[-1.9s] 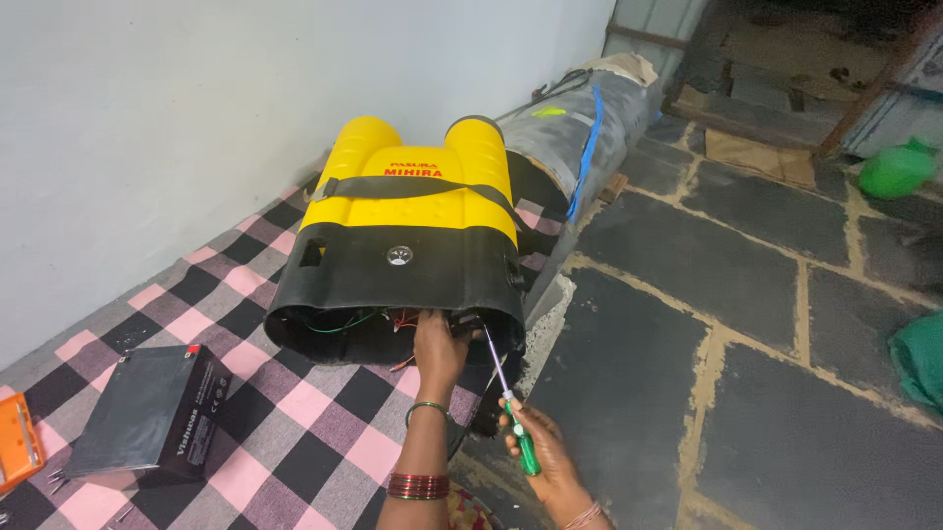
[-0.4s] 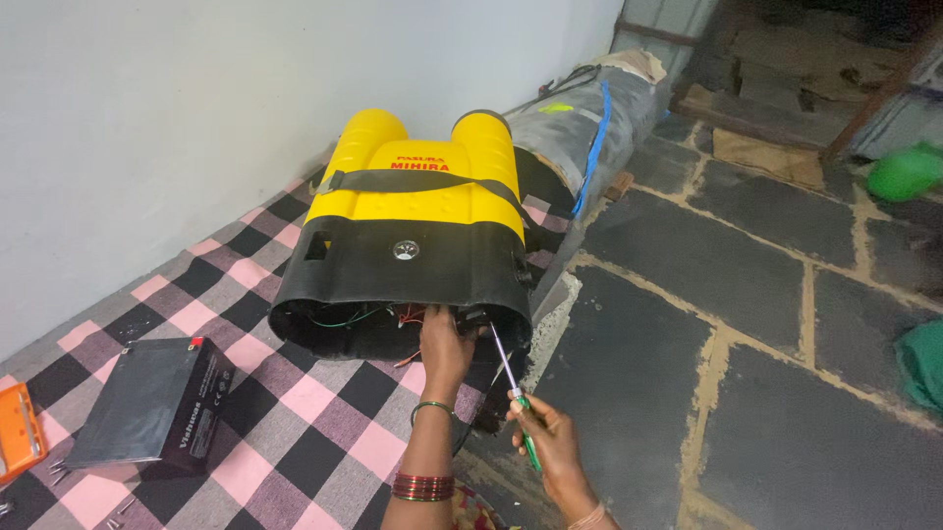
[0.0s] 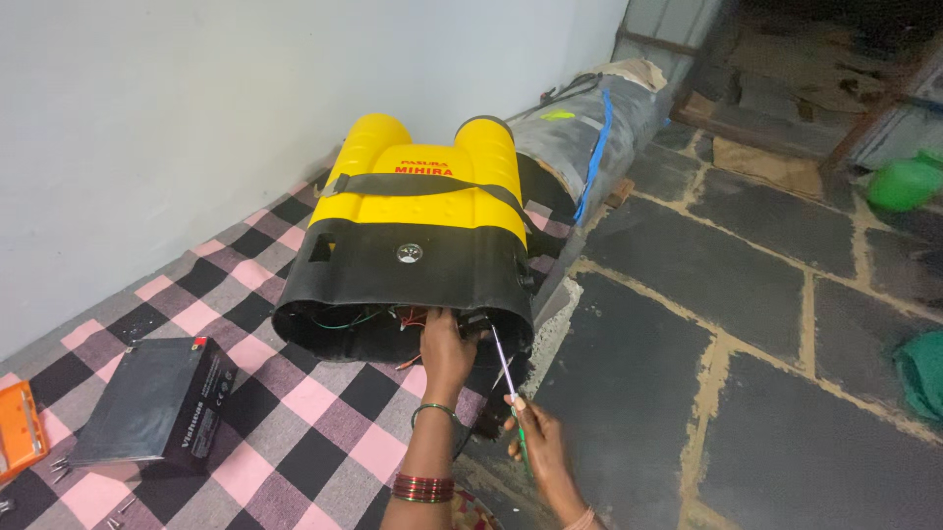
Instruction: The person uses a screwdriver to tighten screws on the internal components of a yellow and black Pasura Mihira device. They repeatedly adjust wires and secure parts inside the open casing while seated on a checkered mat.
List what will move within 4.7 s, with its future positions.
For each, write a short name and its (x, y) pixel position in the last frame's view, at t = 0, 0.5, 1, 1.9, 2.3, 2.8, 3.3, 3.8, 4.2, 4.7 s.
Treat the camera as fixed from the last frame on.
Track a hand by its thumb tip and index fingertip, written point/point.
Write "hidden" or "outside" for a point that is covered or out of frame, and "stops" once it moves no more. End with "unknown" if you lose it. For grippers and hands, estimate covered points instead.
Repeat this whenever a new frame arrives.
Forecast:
left hand: (483, 334)/(458, 301) (478, 330)/(453, 297) (484, 332)/(450, 303) (506, 341)/(508, 349) (482, 330)/(454, 306) stops
right hand: (516, 405)/(508, 397) (515, 403)/(502, 397) (510, 405)/(502, 403) (492, 423)/(513, 391) (503, 420)/(515, 389) (508, 419)/(518, 392) (514, 410)/(522, 395) stops

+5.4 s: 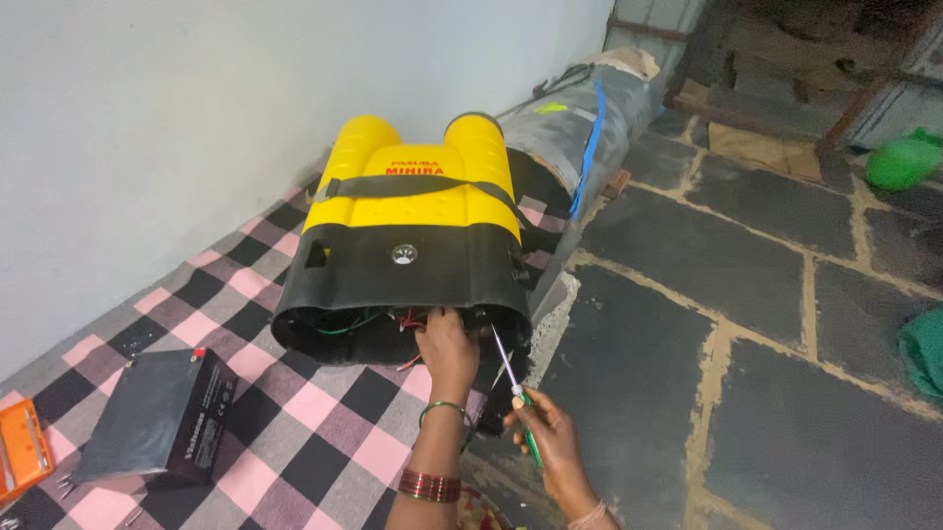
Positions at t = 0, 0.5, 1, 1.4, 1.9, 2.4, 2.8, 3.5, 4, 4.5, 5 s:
green-handled screwdriver: (516, 387) (515, 387) (511, 388) (477, 423) (450, 444) (346, 444) (270, 480) (388, 451) (480, 413) (485, 416) (474, 419)
small metal screw: hidden hidden hidden outside outside outside hidden hidden (321, 396) (450, 344) (438, 351)
left hand: (476, 330)/(457, 304) (476, 332)/(455, 304) (479, 333)/(459, 306) (428, 382)/(424, 340) (213, 472)/(214, 460) outside outside outside (303, 405)/(308, 397) (435, 347)/(442, 341) (424, 349)/(432, 343)
right hand: (516, 404)/(515, 392) (519, 399)/(510, 392) (512, 401)/(500, 398) (478, 443)/(478, 432) (454, 462)/(463, 444) (355, 464)/(355, 435) (274, 500)/(281, 475) (392, 468)/(395, 440) (485, 433)/(492, 414) (488, 438)/(496, 422) (477, 438)/(486, 423)

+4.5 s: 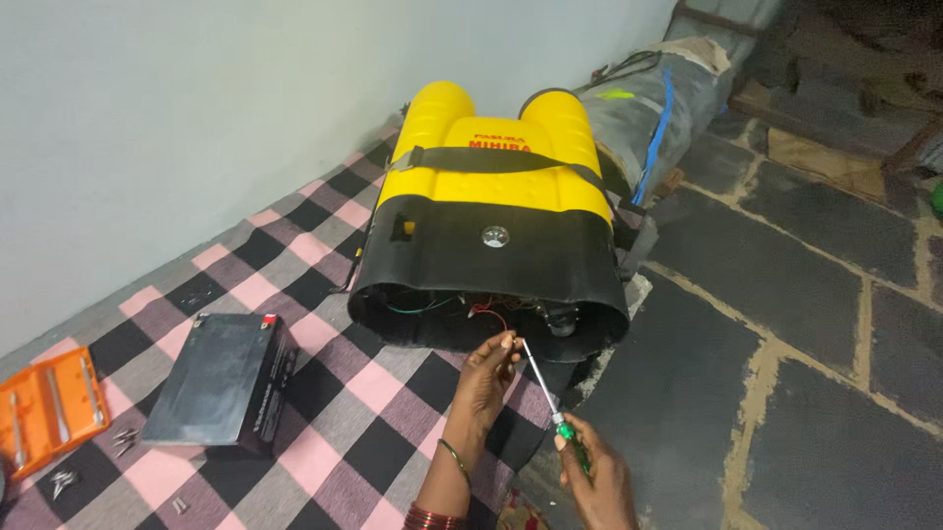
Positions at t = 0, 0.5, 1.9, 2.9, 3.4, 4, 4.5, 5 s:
small metal screw: (519, 337) (506, 344) (536, 329) (546, 324) (547, 324) (546, 325) (546, 325) hidden
left hand: (509, 341)/(514, 334) (497, 342)/(503, 335) (533, 338)/(516, 342) (545, 333)/(527, 336) stops

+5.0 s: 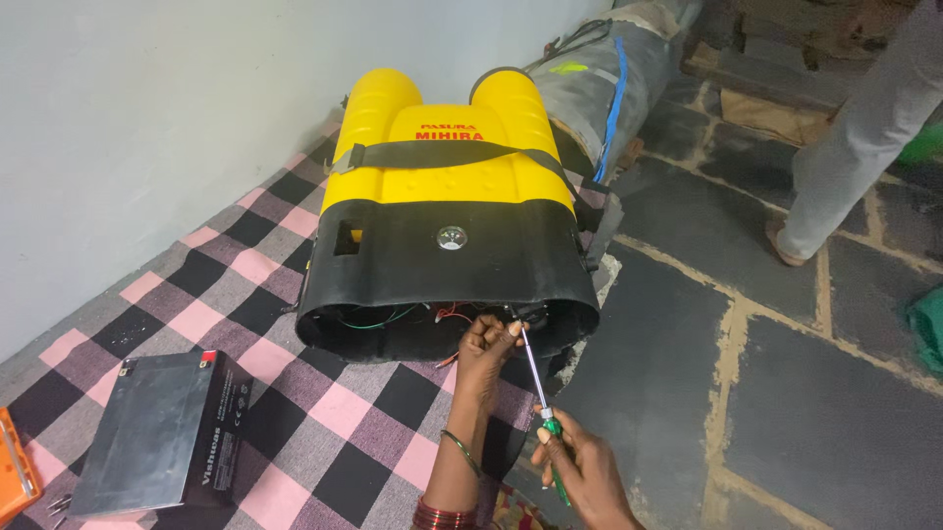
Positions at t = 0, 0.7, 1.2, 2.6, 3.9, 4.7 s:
left hand: (516, 326)/(502, 328) (512, 328)/(502, 321) (521, 335)/(528, 321) (526, 347)/(522, 318) stops
right hand: (544, 435)/(539, 407) (559, 414)/(533, 409) (565, 410)/(529, 405) (561, 415)/(536, 418) (543, 434)/(544, 426) (542, 432)/(537, 435)

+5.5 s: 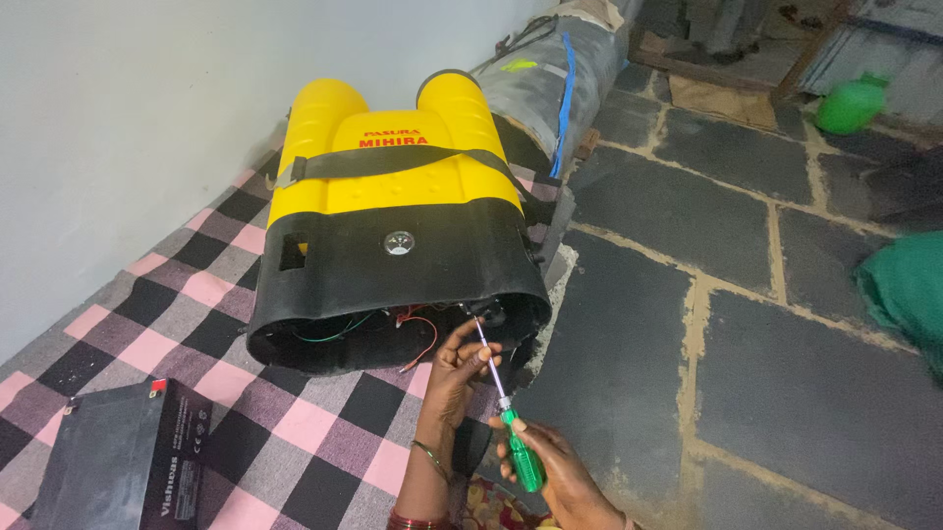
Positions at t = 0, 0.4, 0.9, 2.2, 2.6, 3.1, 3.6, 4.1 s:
left hand: (486, 352)/(480, 322) (487, 353)/(480, 322) (485, 354)/(479, 322) (485, 353)/(478, 323) (487, 353)/(480, 324) (488, 353)/(483, 324) (492, 355)/(506, 352) (497, 353)/(495, 358)

